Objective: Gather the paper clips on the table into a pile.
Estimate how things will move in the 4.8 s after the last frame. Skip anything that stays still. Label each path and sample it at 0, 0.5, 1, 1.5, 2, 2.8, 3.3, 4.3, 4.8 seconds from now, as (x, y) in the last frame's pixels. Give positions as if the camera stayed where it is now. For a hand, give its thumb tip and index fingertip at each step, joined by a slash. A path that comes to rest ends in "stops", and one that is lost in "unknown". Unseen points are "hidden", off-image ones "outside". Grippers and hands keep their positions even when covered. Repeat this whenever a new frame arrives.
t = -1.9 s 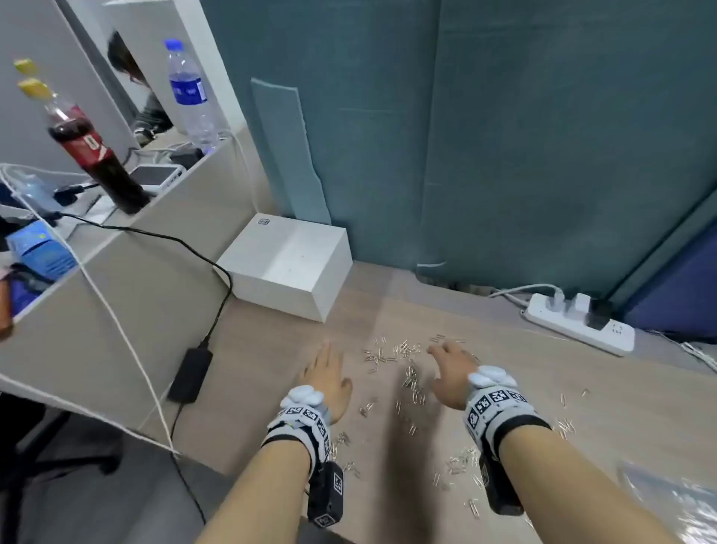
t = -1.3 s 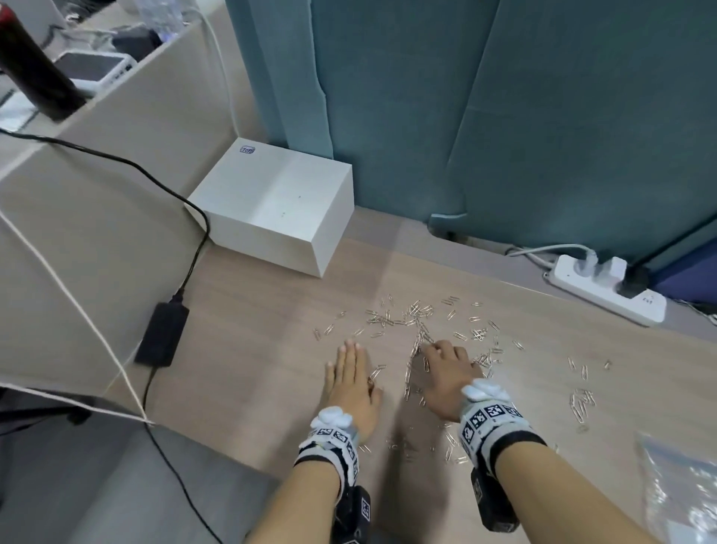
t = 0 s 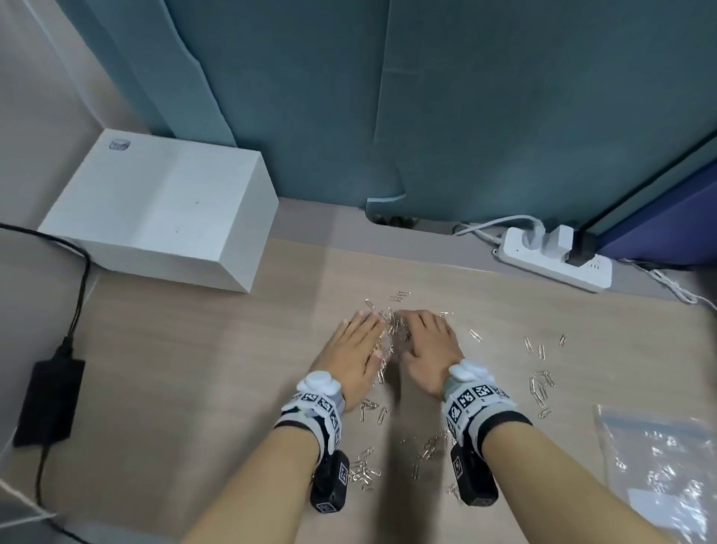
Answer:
silver paper clips: (390, 342) (399, 348) (399, 352) (402, 363) (390, 422) (405, 422) (403, 426) (431, 435) (433, 435)
left hand: (378, 350)/(381, 317) (396, 334)/(403, 303) (382, 362)/(393, 328) (391, 379)/(396, 340) (345, 446)/(336, 401) (371, 409)/(360, 368) (404, 372)/(401, 332) (494, 357)/(510, 330) (496, 371)/(517, 348)
right hand: (406, 351)/(398, 310) (418, 356)/(410, 309) (425, 366)/(434, 321) (418, 379)/(423, 337) (441, 441)/(450, 390) (441, 434)/(453, 382) (436, 400)/(448, 349) (522, 378)/(549, 346) (511, 412)/(539, 376)

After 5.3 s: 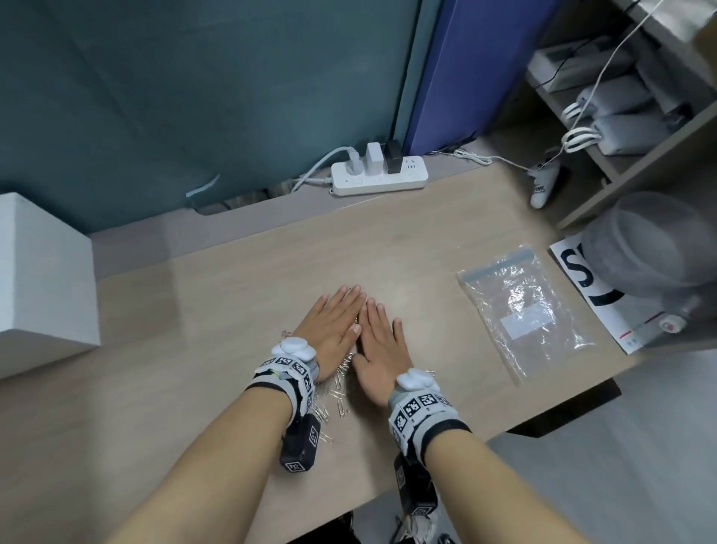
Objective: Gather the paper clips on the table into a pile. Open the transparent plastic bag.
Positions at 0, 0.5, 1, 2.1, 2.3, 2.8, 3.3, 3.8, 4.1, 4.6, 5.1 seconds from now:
silver paper clips: (339, 379) (317, 373) (334, 358) (339, 334) (343, 339) (317, 339) stops
transparent plastic zip bag: (523, 312) (523, 312) (523, 312) (523, 312) (523, 312) (524, 305) (456, 277) (459, 276) (460, 275) (473, 278) (462, 265)
left hand: (357, 324)/(362, 294) (425, 408)/(432, 368) (355, 402)/(329, 356) (351, 350)/(323, 307) (356, 357)/(335, 308) (385, 342)/(383, 317) (415, 322)/(409, 312) (432, 322)/(429, 310) (433, 318)/(434, 307) (438, 306)/(424, 294) (431, 296)/(438, 292)
right hand: (358, 344)/(365, 303) (451, 374)/(444, 333) (403, 404)/(401, 346) (366, 352)/(349, 330) (367, 344)/(351, 326) (454, 312)/(463, 296) (455, 315)/(449, 310) (443, 318)/(446, 315) (445, 316)/(446, 319) (455, 300)/(452, 297) (459, 294)/(465, 292)

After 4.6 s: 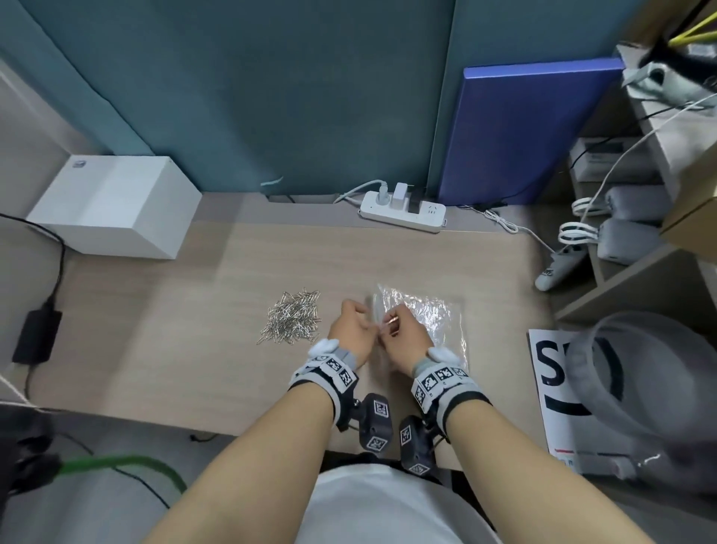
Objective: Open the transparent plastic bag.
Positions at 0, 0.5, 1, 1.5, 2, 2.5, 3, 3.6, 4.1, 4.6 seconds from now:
transparent plastic zip bag: (423, 322) (410, 305) (408, 294) (395, 304) (391, 301) (393, 300) (385, 304) (380, 319) (376, 310) (382, 321)
left hand: (372, 327)/(365, 313) (364, 316)/(372, 315) (368, 317)/(369, 322) (358, 333)/(356, 328) (353, 331)/(349, 331) (348, 326)/(360, 315) (372, 314)/(364, 317) (376, 330)/(364, 314) (349, 325)/(363, 306) (368, 312)/(355, 311)
right hand: (386, 328)/(383, 325) (384, 324)/(385, 322) (381, 322)/(385, 322) (374, 336)/(378, 334) (376, 329)/(381, 330) (397, 336)/(383, 327) (389, 313)/(381, 324) (407, 322)/(387, 328) (381, 319)/(379, 302) (389, 317)/(393, 323)

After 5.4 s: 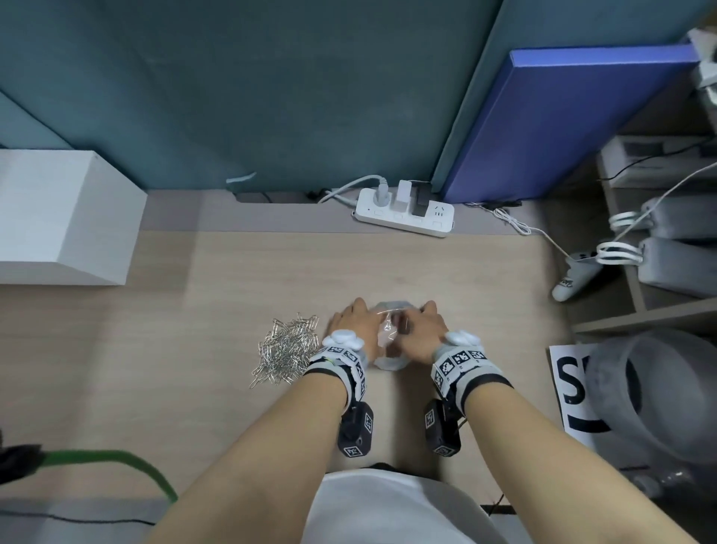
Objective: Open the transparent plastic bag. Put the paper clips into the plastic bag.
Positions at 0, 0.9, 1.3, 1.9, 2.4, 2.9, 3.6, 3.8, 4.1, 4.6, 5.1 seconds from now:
silver paper clips: (287, 349) (287, 349) (301, 334) (305, 335) (340, 307) (379, 317) (375, 329) (299, 337) (298, 343) (311, 335) (315, 341)
transparent plastic zip bag: (391, 333) (384, 332) (381, 334) (376, 327) (379, 328) (388, 330) (376, 327) (375, 327) (373, 329) stops
left hand: (379, 350)/(386, 316) (356, 319)/(344, 292) (310, 356)/(294, 330) (295, 339)/(295, 329) (348, 312)/(351, 311) (382, 322)/(387, 321) (340, 316)/(341, 311) (319, 377)/(277, 336) (305, 378)/(276, 353) (324, 362)/(313, 344) (315, 339)/(314, 340)
right hand: (396, 342)/(395, 322) (412, 330)/(396, 326) (410, 335)/(401, 326) (398, 336)/(392, 314) (396, 343)/(391, 311) (393, 346)/(393, 313) (393, 347)/(395, 307) (394, 345)/(397, 307) (390, 352)/(396, 311) (390, 355)/(394, 311) (389, 353)/(389, 311)

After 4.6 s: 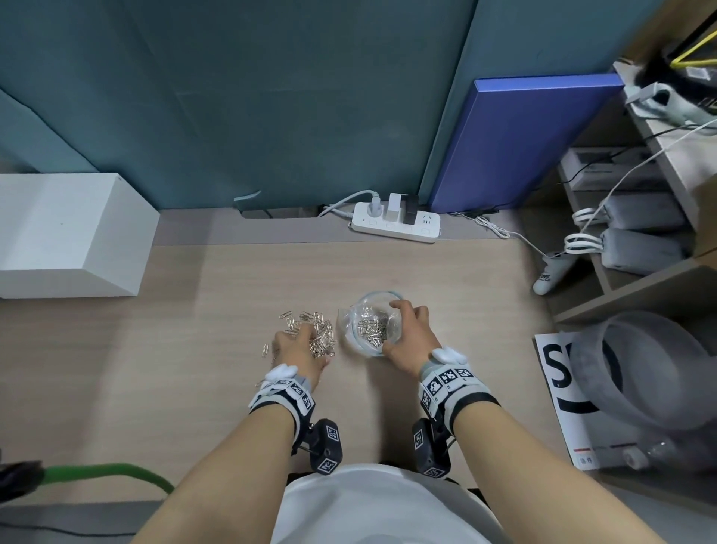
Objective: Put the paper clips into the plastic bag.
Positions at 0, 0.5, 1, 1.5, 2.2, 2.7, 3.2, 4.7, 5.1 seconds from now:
silver paper clips: (315, 334) (320, 337) (368, 318) (333, 342) (403, 318) (307, 338) (308, 339) (325, 349) (326, 352)
transparent plastic zip bag: (372, 324) (369, 325) (379, 321) (379, 319) (402, 314) (393, 318) (388, 325) (375, 322) (372, 320)
left hand: (328, 359)/(317, 342) (319, 336)/(319, 336) (371, 317)/(378, 309) (329, 317)/(328, 308) (338, 327)/(353, 292) (348, 364)/(347, 344) (335, 352)/(348, 319) (324, 359)/(323, 347) (321, 351)/(322, 347)
right hand: (390, 345)/(391, 307) (388, 344)/(387, 307) (386, 344)/(390, 308) (396, 340)/(402, 301) (416, 337)/(428, 300) (407, 339)/(418, 303) (403, 347)/(414, 310) (388, 343)/(399, 303) (384, 342)/(390, 299)

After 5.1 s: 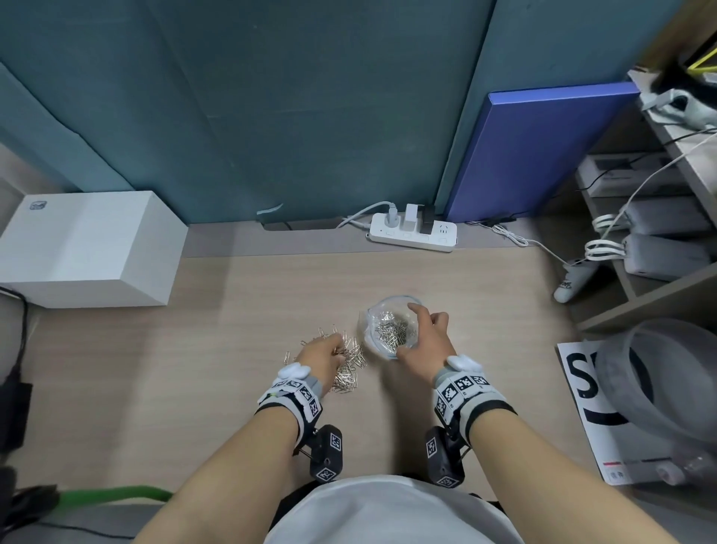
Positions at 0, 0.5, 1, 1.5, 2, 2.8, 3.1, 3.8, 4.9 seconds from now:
silver paper clips: (346, 359) (386, 329) (334, 357) (345, 357) (351, 358) (348, 350) (359, 353) (397, 323) (377, 353)
transparent plastic zip bag: (391, 328) (394, 326) (391, 328) (388, 327) (389, 328) (399, 328) (404, 325) (404, 323) (414, 320)
left hand: (340, 358)/(342, 354) (386, 334)/(389, 319) (327, 394)/(303, 359) (359, 383)/(348, 351) (355, 356)/(353, 353) (366, 367)/(335, 333) (357, 358)/(355, 349) (393, 316)/(394, 315) (383, 370)/(381, 351)
right hand: (403, 349)/(408, 306) (401, 348)/(410, 303) (406, 349)/(413, 304) (404, 349)/(412, 305) (405, 351)/(411, 307) (412, 352)/(427, 306) (416, 350)/(432, 305) (409, 347)/(424, 302) (429, 342)/(441, 302)

